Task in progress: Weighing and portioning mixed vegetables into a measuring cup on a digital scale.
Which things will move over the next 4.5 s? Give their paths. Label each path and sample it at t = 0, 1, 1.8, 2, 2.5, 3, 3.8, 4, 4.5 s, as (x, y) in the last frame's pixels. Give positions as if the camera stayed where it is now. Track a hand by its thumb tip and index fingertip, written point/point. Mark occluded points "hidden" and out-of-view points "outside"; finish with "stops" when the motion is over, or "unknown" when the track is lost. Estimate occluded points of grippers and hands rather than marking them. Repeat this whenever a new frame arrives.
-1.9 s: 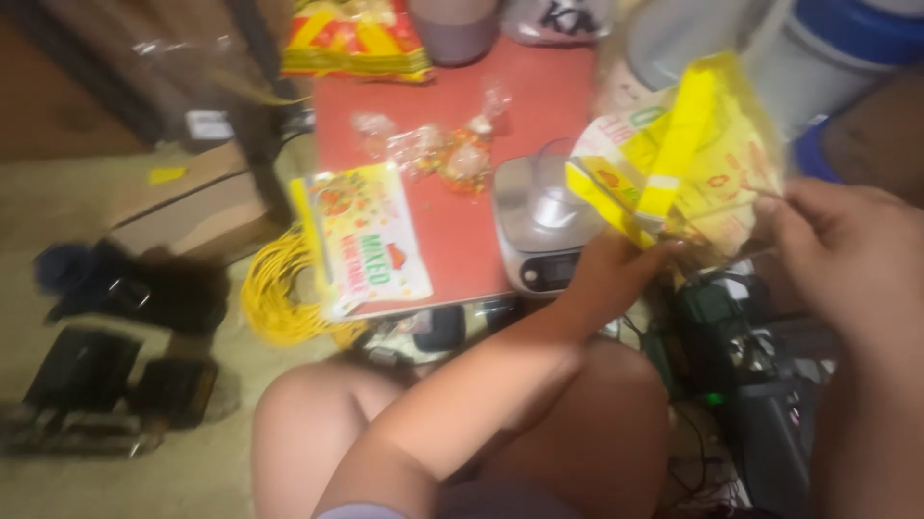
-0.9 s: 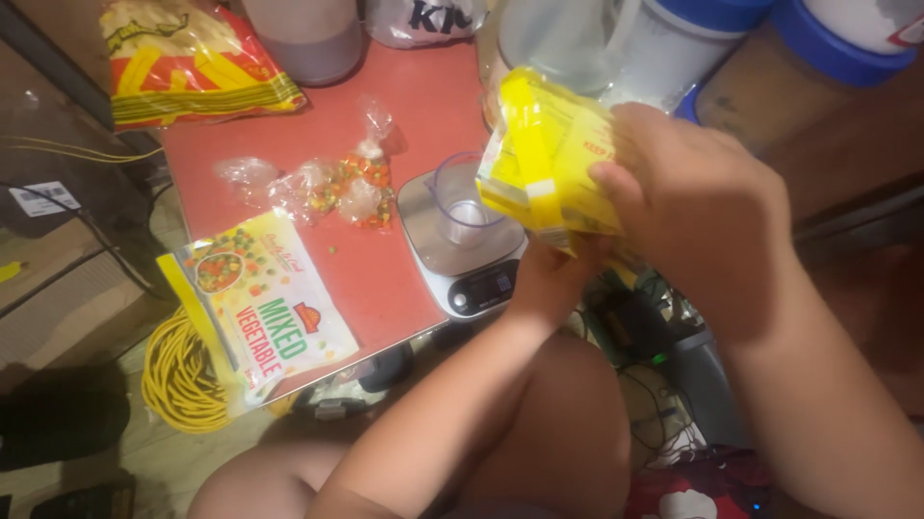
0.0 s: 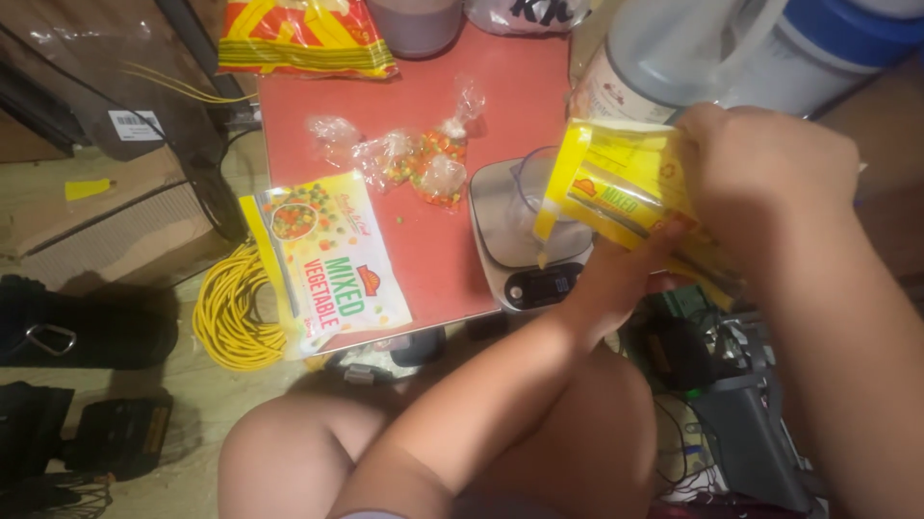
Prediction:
opened yellow mixed vegetable bag: (632, 195) (626, 183) (617, 196) (614, 193) (620, 189) stops
left hand: (675, 224)/(682, 213) (670, 221)/(687, 217) (620, 201)/(669, 200) (619, 200)/(670, 197) (623, 204)/(679, 197) (625, 201)/(677, 191) (621, 202)/(685, 193) stops
right hand: (688, 144)/(693, 141) (697, 135)/(695, 136) (654, 146)/(664, 137) (667, 160)/(666, 149) (692, 150)/(678, 131) (685, 133)/(675, 123) (670, 135)/(663, 122) (664, 137)/(666, 125) (666, 133)/(659, 120)

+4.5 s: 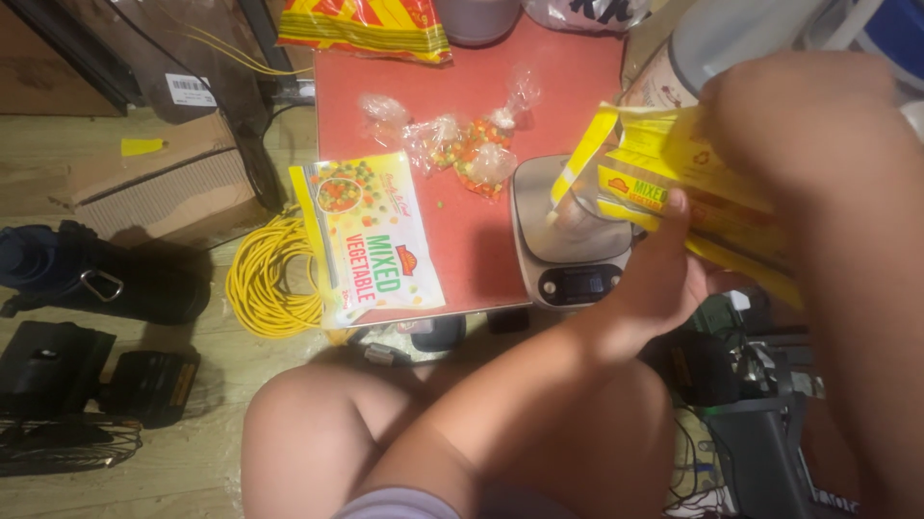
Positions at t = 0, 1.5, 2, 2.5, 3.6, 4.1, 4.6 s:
opened yellow mixed vegetable bag: (670, 179) (739, 181) (654, 135) (484, 156) (449, 179) (459, 165) (459, 165)
clear plastic measuring cup: (577, 216) (577, 216) (577, 216) (577, 216) (577, 216) (577, 216) (613, 180)
left hand: (670, 195)/(740, 188) (736, 228)/(719, 189) (649, 187)/(630, 139) (475, 197)/(456, 170) (420, 194)/(410, 164) (469, 290)/(461, 279) (570, 191)/(548, 149)
right hand: (731, 130)/(724, 116) (818, 166)/(804, 164) (719, 123)/(706, 116) (536, 160)/(529, 159) (463, 227)/(491, 193) (513, 248)/(546, 206) (643, 204)/(660, 173)

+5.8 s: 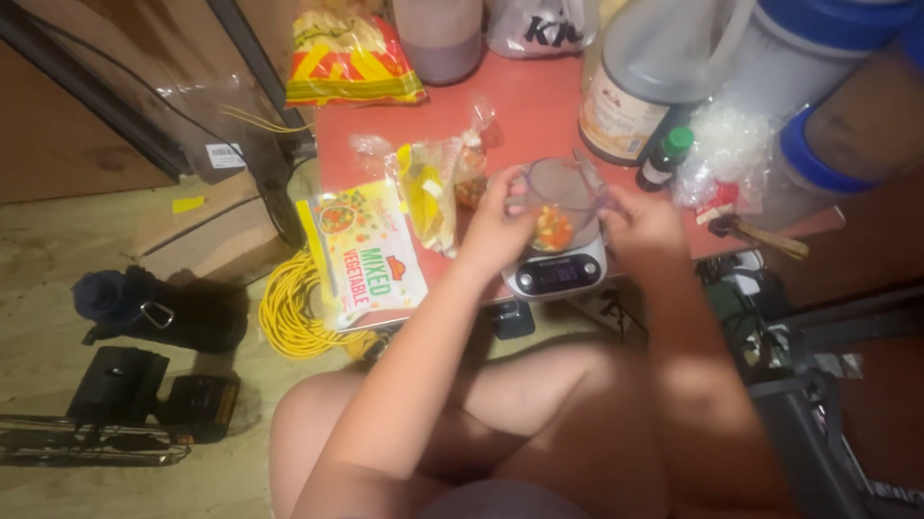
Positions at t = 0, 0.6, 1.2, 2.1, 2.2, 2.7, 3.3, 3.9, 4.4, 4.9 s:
left hand: (532, 217)/(521, 169) (528, 209)/(511, 169) (533, 228)/(511, 186) (559, 233)/(530, 180) (553, 228)/(515, 172) (545, 232)/(519, 182) (545, 235)/(516, 185) (524, 241)/(502, 193) (522, 245)/(497, 195) (505, 294)/(483, 244)
right hand: (607, 211)/(615, 185) (597, 210)/(603, 183) (599, 210)/(606, 185) (606, 204)/(610, 180) (603, 207)/(606, 182) (599, 208)/(602, 180) (599, 211)/(601, 184) (587, 211)/(583, 182) (593, 215)/(596, 182) (605, 276)/(619, 244)

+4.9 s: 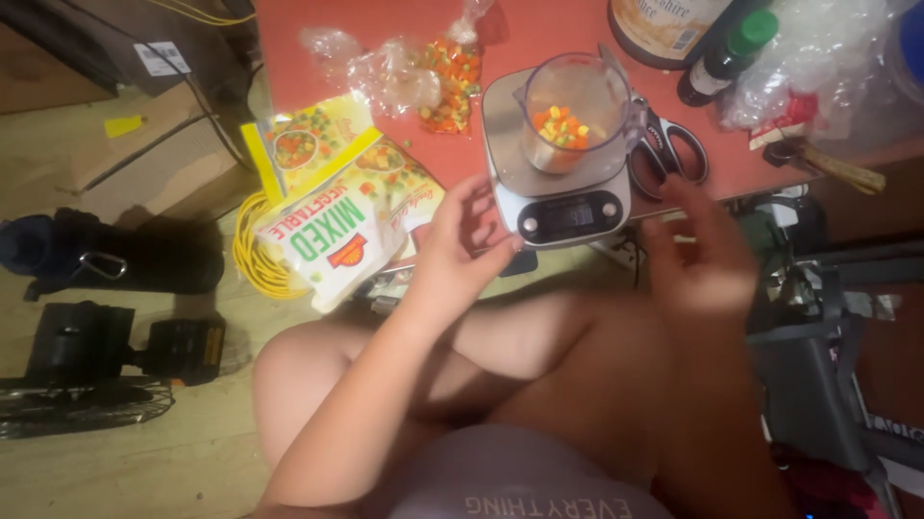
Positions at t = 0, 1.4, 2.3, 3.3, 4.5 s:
opened yellow mixed vegetable bag: (348, 225) (348, 225) (348, 225) (345, 234) (426, 141)
left hand: (517, 245)/(489, 179) (510, 301)/(487, 233) (459, 338)/(423, 262) (321, 212)/(300, 184) (454, 216)/(408, 141)
right hand: (647, 224)/(672, 181) (628, 277)/(644, 236) (522, 283)/(526, 241) (368, 226)/(349, 176) (455, 181)/(461, 147)

